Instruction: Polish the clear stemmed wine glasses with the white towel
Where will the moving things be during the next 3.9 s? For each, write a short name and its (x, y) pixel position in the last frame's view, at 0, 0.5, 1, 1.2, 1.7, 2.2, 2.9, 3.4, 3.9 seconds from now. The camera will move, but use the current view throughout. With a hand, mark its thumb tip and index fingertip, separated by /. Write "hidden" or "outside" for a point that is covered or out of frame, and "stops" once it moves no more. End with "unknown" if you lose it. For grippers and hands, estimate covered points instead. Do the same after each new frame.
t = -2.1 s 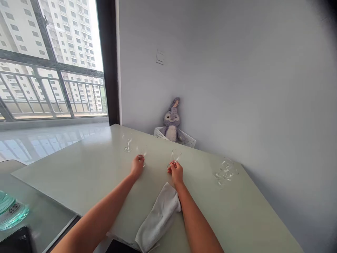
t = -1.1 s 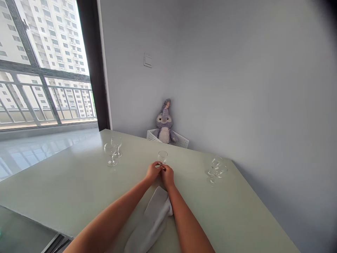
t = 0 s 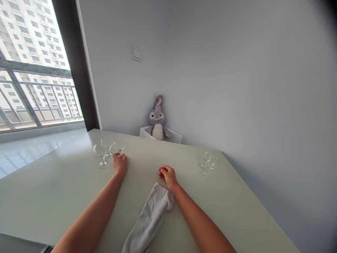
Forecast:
clear stemmed wine glass: (205, 164) (207, 164) (171, 161) (153, 157) (135, 155) (135, 153) (125, 156) (114, 152) (113, 155)
clear stemmed wine glass: (211, 162) (211, 162) (211, 162) (211, 162) (211, 162) (204, 159) (174, 161) (174, 161) (165, 162)
left hand: (124, 157)/(120, 154) (125, 156)/(121, 152) (147, 162)/(148, 157) (151, 166)/(152, 158) (138, 159)/(138, 157) (138, 158)/(138, 157) (127, 162)/(127, 160) (116, 159)/(115, 157) (146, 174)/(145, 165)
right hand: (161, 168)/(160, 170) (205, 170)/(210, 170) (167, 162)/(167, 161) (152, 163)/(151, 162) (186, 167)/(188, 166) (198, 161)/(201, 161) (170, 165)/(169, 163) (170, 165)/(169, 163) (164, 170)/(162, 164)

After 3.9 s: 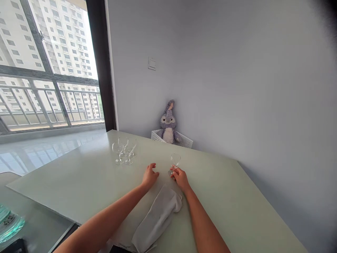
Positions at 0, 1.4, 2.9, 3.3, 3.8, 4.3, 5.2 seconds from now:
white towel: (158, 218) (154, 219) (232, 176) (245, 211) (166, 212) (211, 174) (163, 180)
clear stemmed wine glass: (175, 164) (121, 160) (121, 157) stops
left hand: (156, 173)/(155, 165) (119, 169)/(114, 163) (140, 165)/(138, 161) (142, 166)/(141, 161) (143, 167)/(141, 162) (140, 165)/(138, 160) (129, 160)/(117, 159)
right hand: (173, 172)/(171, 166) (167, 187)/(167, 195) (224, 175)/(229, 171) (235, 212)/(239, 202) (166, 237)/(163, 207) (200, 174)/(207, 171) (159, 188)/(157, 184)

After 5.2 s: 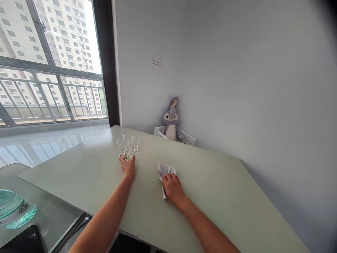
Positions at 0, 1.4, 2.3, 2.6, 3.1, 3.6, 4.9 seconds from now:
white towel: (166, 176) (166, 184) (181, 196) (181, 189) (179, 186) (189, 175) (174, 177)
clear stemmed wine glass: (127, 153) (172, 167) (176, 179) (180, 172) (181, 173) (181, 173) (186, 167)
left hand: (134, 155)/(122, 154) (169, 169)/(168, 162) (179, 182)/(177, 181) (177, 176)/(175, 174) (179, 177)/(177, 171) (177, 174)/(174, 181) unknown
right hand: (163, 182)/(161, 179) (181, 175)/(177, 166) (182, 188)/(179, 185) (184, 180)/(180, 175) (183, 178)/(179, 173) (192, 176)/(186, 169) (180, 171)/(175, 169)

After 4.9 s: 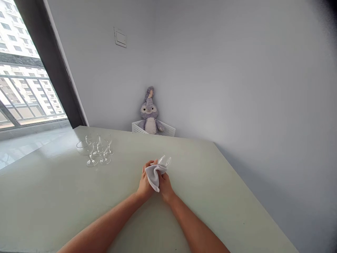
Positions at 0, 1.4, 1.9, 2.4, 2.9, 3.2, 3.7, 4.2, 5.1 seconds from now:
white towel: (155, 175) (154, 184) (147, 187) (140, 203) (140, 203) (140, 203) (140, 203) (143, 202) (160, 175)
clear stemmed wine glass: (102, 152) (102, 152) (102, 152) (102, 152) (102, 152) (102, 152) (102, 152) (102, 151) (153, 164)
clear stemmed wine glass: (164, 164) (126, 163) (126, 158) (137, 159) (179, 151) (201, 152) stops
right hand: (159, 169)/(154, 167) (156, 179)/(154, 181) (151, 192)/(143, 185) (142, 171)/(139, 163) (174, 153)/(175, 152) (196, 154)/(197, 153) (176, 165)/(176, 162) (145, 195)/(143, 196) (165, 173)/(161, 165)

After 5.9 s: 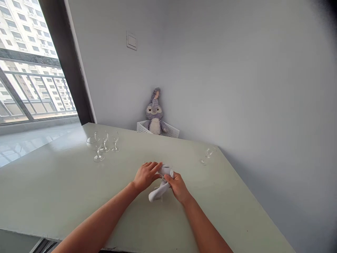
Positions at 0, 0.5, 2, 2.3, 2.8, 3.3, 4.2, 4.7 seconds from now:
white towel: (162, 184) (165, 184) (162, 167) (166, 168) (165, 174) (161, 189) (159, 181) (151, 204)
clear stemmed wine glass: (162, 171) (162, 170) (155, 169) (163, 174) (161, 166) (157, 167) (151, 165) (159, 171)
left hand: (160, 175)/(163, 166) (160, 176)/(162, 168) (154, 173)/(152, 176) (162, 181)/(160, 178) (161, 172)/(162, 163) (159, 170)/(161, 162) (157, 169)/(148, 157) (162, 176)/(154, 161)
right hand: (166, 174)/(163, 176) (168, 175)/(166, 178) (161, 179)/(161, 167) (168, 168)/(165, 169) (170, 169)/(163, 166) (162, 174)/(158, 178) (158, 177)/(155, 179) (163, 176)/(162, 171)

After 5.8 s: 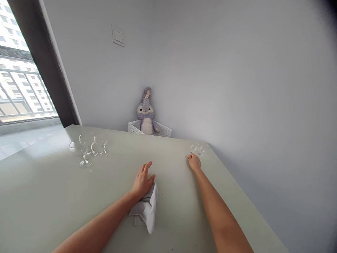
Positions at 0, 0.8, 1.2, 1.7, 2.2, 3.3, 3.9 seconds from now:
white towel: (146, 207) (146, 204) (162, 187) (158, 185) (155, 187) (162, 191) (159, 190)
clear stemmed wine glass: (103, 146) (101, 148) (119, 147) (150, 171) (155, 172) (158, 179) (155, 180)
left hand: (152, 175)/(153, 163) (110, 147)/(96, 145) (127, 149)/(119, 143) (150, 171)/(151, 159) (150, 173)/(154, 164) (154, 181)/(153, 181) (152, 182)/(148, 184)
right hand: (190, 156)/(189, 157) (150, 186)/(155, 188) (171, 166)/(169, 170) (157, 180)/(156, 171) (159, 175)/(156, 179) (162, 185)/(160, 183) (157, 188)/(157, 184)

